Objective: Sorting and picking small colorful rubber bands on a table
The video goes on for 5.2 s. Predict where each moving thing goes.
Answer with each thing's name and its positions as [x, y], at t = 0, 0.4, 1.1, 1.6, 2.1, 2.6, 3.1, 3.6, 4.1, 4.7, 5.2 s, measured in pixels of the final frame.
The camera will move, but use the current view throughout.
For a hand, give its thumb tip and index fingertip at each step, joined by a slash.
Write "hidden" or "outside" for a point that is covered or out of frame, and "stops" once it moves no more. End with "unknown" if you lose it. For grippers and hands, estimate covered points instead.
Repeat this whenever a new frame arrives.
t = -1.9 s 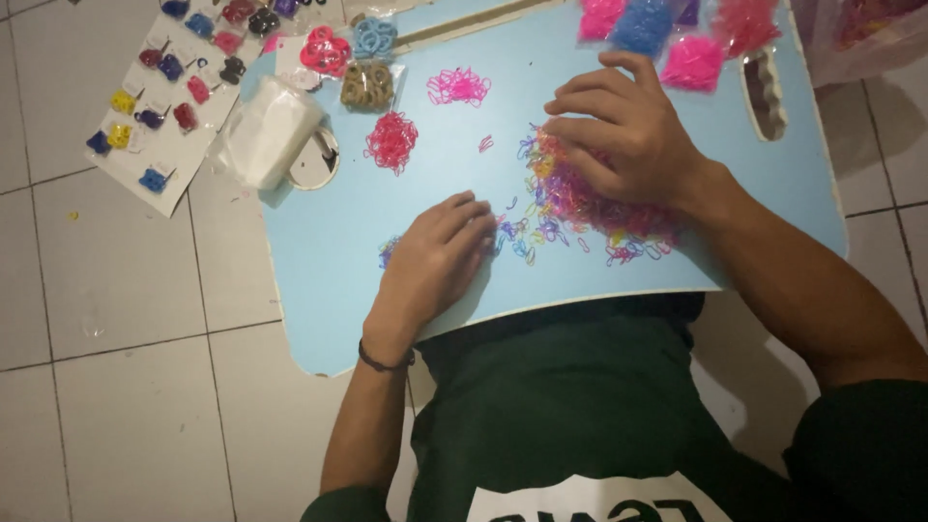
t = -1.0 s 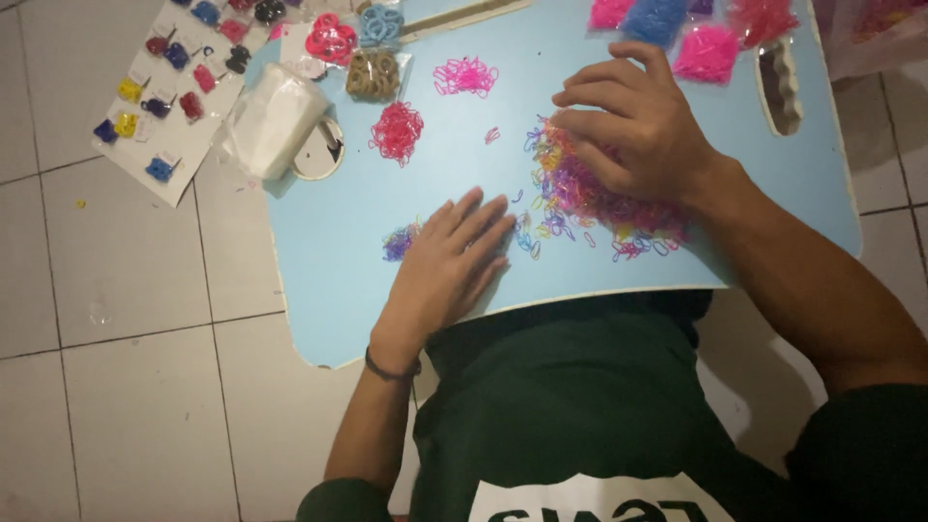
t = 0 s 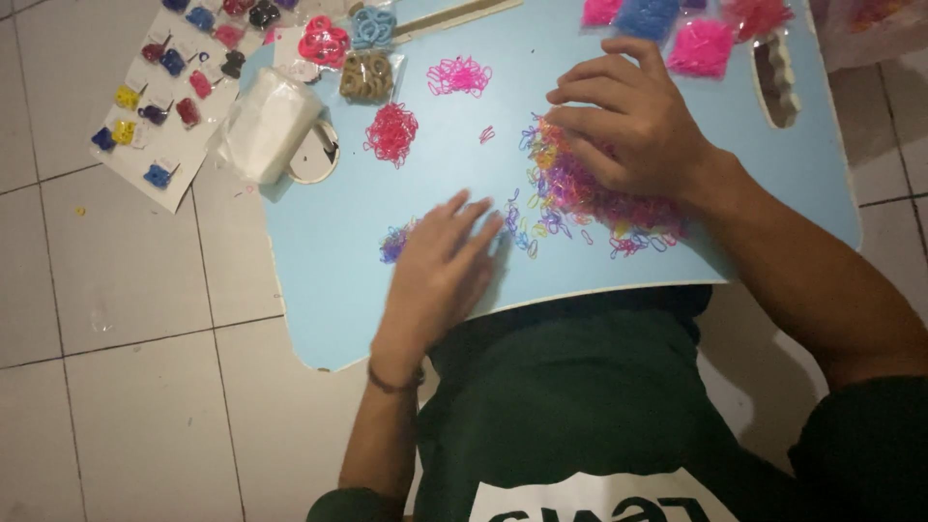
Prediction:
small pile of blue, purple and yellow rubber bands: [396, 242] [395, 244] [421, 254] stops
left hand: [494, 257]/[502, 218] [478, 262]/[486, 233] [513, 241]/[517, 220] [518, 196]/[518, 175] [477, 161]/[491, 143] [529, 251]/[543, 222] [524, 249]/[531, 236] [548, 234]/[543, 221] [508, 181]/[514, 150] [548, 231]/[564, 195] [584, 253]/[592, 234]
right hand: [568, 125]/[552, 118] [570, 124]/[554, 118] [567, 126]/[551, 118] [570, 129]/[551, 118] [570, 131]/[554, 119] [566, 130]/[555, 121] [573, 128]/[559, 120] [573, 130]/[556, 120] [578, 127]/[560, 114] [591, 106]/[573, 93] [654, 190]/[631, 173]

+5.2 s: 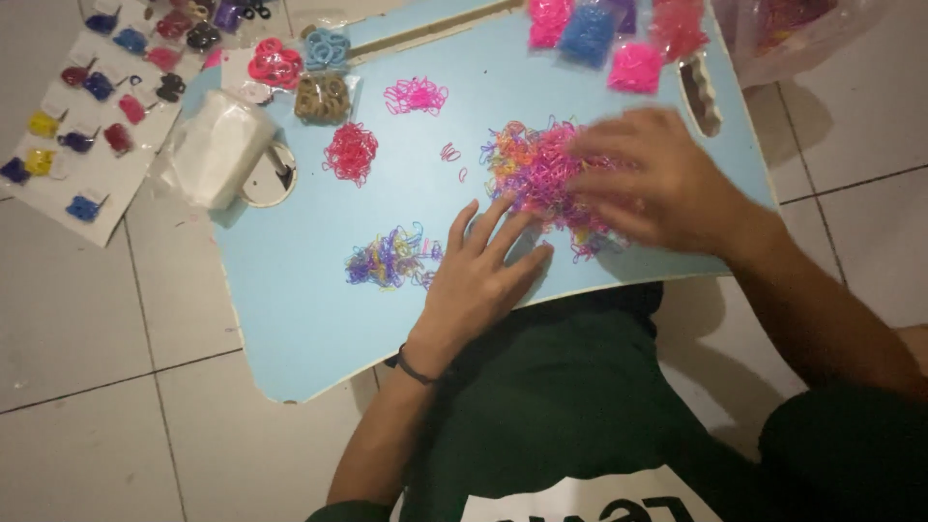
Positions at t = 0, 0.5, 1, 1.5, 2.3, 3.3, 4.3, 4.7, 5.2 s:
large pile of mixed-color rubber bands: [554, 177] [551, 187] [550, 186] [567, 213] [554, 176] [558, 167] [569, 204] stops
tiny cluster of red rubber bands: [450, 152] [450, 152] [450, 152] [450, 152] [450, 152] [450, 152] [444, 163] [430, 163] [413, 163]
left hand: [538, 260]/[544, 241] [539, 253]/[546, 240] [547, 248]/[546, 237] [534, 254]/[526, 247] [536, 248]/[528, 245] [516, 217]/[515, 214] [329, 128]/[324, 119] [295, 123]/[291, 110] [287, 126]/[285, 113]
right hand: [596, 199]/[576, 184] [593, 256]/[570, 248] [587, 245]/[582, 240] [481, 156]/[469, 154] [558, 227]/[543, 221] [546, 221]/[536, 210] [478, 160]/[461, 152] [449, 179]/[442, 179] [449, 159]/[438, 159]

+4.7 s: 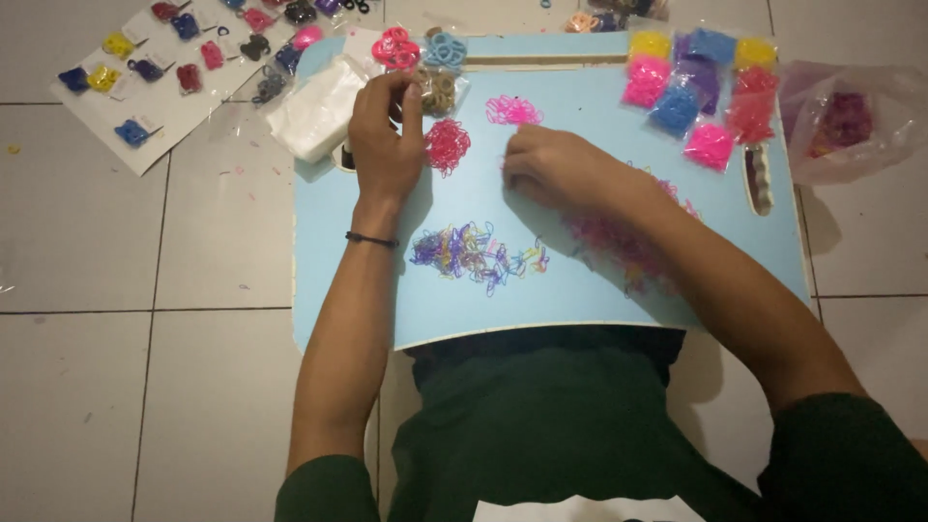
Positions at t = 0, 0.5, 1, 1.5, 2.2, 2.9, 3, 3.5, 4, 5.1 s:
large pile of mixed-color rubber bands: [621, 239] [621, 239] [621, 239] [621, 239] [612, 227] [603, 213] [598, 211] [569, 213] [594, 225] [599, 216]
small pile of blue, purple and yellow rubber bands: [467, 252] [467, 252] [467, 252] [467, 252] [467, 252] [467, 252] [467, 252] [467, 252] [440, 254] [516, 239]
tiny cluster of red rubber bands: [506, 167] [487, 164] [487, 164] [487, 164] [463, 154] hidden hidden hidden hidden hidden
left hand: [415, 94]/[416, 82] [408, 94]/[411, 82] [407, 95]/[409, 82] [405, 96]/[406, 81] [404, 95]/[405, 82] [418, 102]/[421, 92] [421, 102]/[424, 91] [440, 111]/[444, 104] [425, 104]/[430, 99] [553, 216]/[578, 183]
right hand: [521, 184]/[515, 183] [524, 168]/[512, 166] [524, 166]/[512, 163] [529, 169]/[521, 171] [498, 156]/[469, 163] [601, 262]/[608, 173] [579, 262]/[588, 179] [580, 266]/[568, 212] [495, 310]/[460, 270] [608, 235]/[596, 177]

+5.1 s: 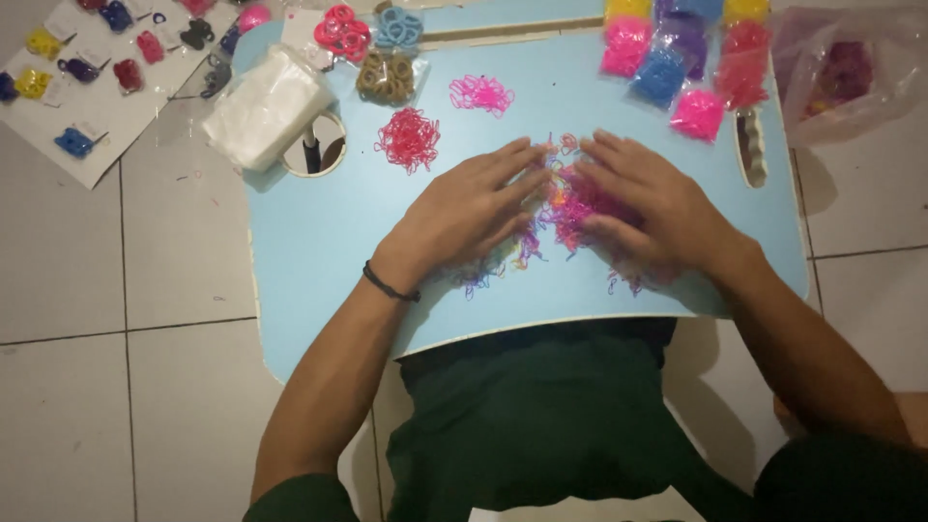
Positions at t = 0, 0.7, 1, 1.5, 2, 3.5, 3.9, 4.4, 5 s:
large pile of mixed-color rubber bands: [574, 210] [563, 218] [574, 226] [587, 224] [612, 219] [610, 202] [600, 195] [514, 219] [519, 226]
left hand: [525, 212]/[550, 175] [513, 206]/[522, 194] [497, 201]/[514, 190] [485, 181]/[504, 163] [476, 187]/[502, 166] [484, 193]/[504, 172] [485, 195]/[508, 172] [486, 197]/[508, 174] [483, 220]/[489, 212]
right hand: [585, 230]/[571, 167] [554, 215]/[530, 169] [574, 206]/[560, 189] [549, 247]/[529, 223] [558, 254]/[533, 233] [689, 167]/[682, 138] [625, 240]/[636, 164] [546, 233]/[526, 191] [540, 216]/[531, 182]

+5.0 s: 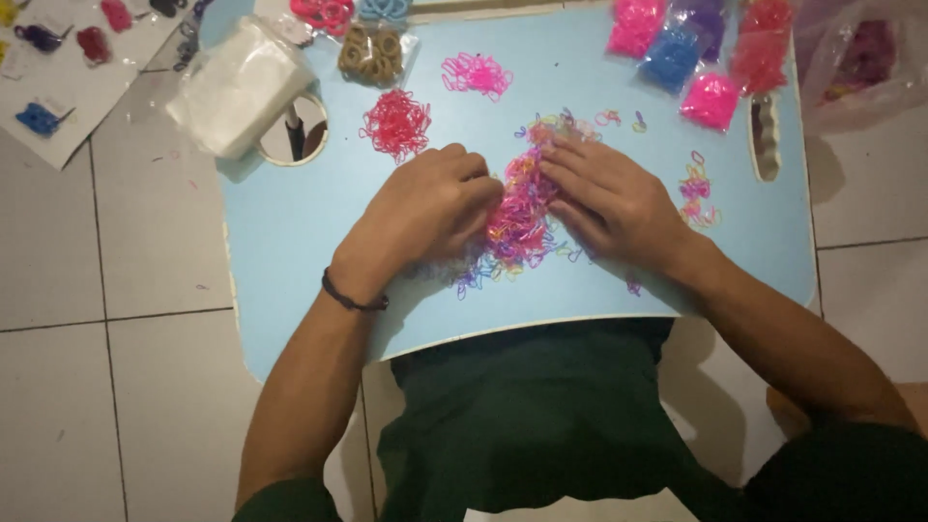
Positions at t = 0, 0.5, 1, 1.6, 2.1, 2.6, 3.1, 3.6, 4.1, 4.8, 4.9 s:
large pile of mixed-color rubber bands: [522, 212] [525, 221] [523, 222] [530, 223] [523, 238] [537, 225] stops
left hand: [484, 206]/[490, 196] [499, 206]/[532, 182] [482, 194]/[511, 179] [458, 186]/[502, 162] [456, 156]/[503, 143] [460, 180]/[483, 180] [451, 205]/[491, 155] [462, 213]/[483, 196] [470, 198]/[487, 182] [477, 198]/[506, 157] [479, 193]/[509, 160]
right hand: [545, 202]/[536, 166] [552, 199]/[541, 171] [558, 215]/[555, 201] [530, 266]/[506, 225] [534, 216]/[502, 196] [551, 156]/[521, 147] [551, 180]/[510, 163] [547, 180]/[506, 166] [557, 169]/[516, 158] [554, 149]/[518, 140] [557, 151]/[523, 142]

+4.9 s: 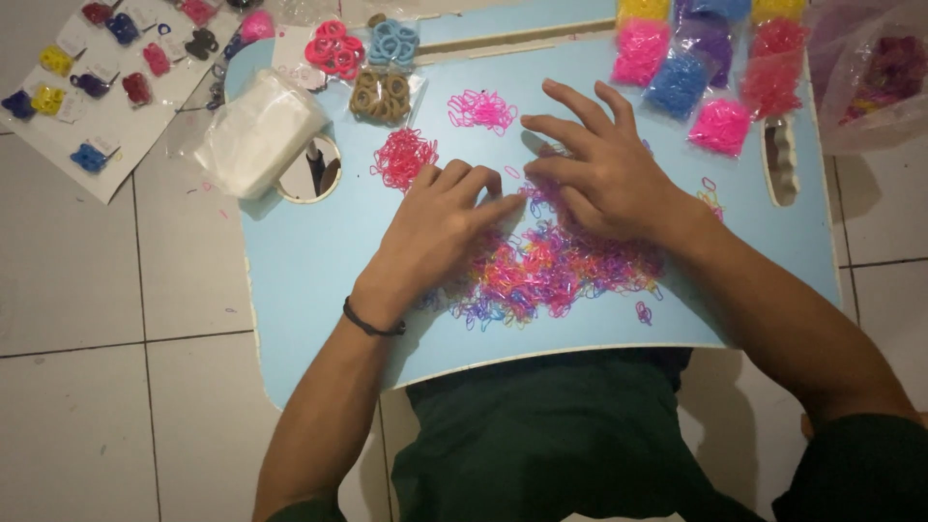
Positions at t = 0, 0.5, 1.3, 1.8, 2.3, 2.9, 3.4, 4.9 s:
left hand: [488, 224]/[518, 192] [444, 177]/[450, 163] [489, 210]/[514, 170] [496, 227]/[512, 214] [486, 219]/[496, 204] [458, 223]/[482, 216] [468, 246]/[497, 224] [452, 236]/[477, 229]
right hand: [566, 180]/[532, 172] [581, 171]/[546, 165] [569, 178]/[540, 169] [578, 176]/[548, 174] [567, 190]/[538, 185] [566, 210]/[530, 205] [553, 239]/[509, 231] [541, 227]/[501, 209]

